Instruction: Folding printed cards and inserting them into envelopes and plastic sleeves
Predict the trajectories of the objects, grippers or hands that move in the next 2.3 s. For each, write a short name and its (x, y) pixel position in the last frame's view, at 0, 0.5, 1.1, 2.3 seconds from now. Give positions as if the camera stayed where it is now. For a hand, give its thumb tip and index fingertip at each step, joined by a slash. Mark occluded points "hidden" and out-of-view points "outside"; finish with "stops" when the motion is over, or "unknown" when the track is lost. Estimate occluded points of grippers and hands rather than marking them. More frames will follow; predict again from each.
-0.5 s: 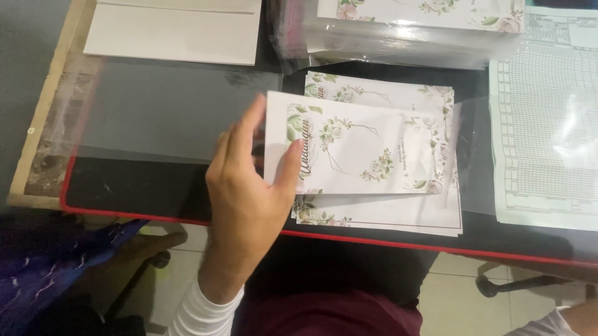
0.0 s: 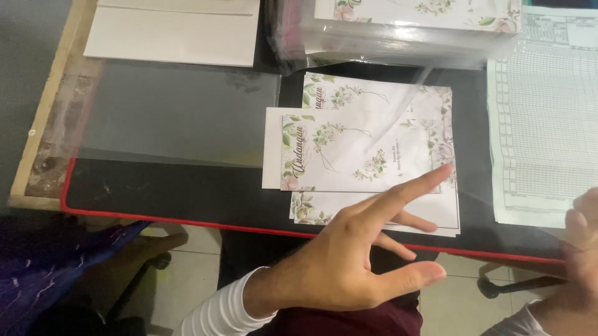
clear plastic sleeve: hidden (476, 176) (157, 161) (132, 115)
left hand: (436, 278)/(448, 171) (414, 267)/(404, 160) (90, 162)/(39, 145) (123, 144)/(83, 120)

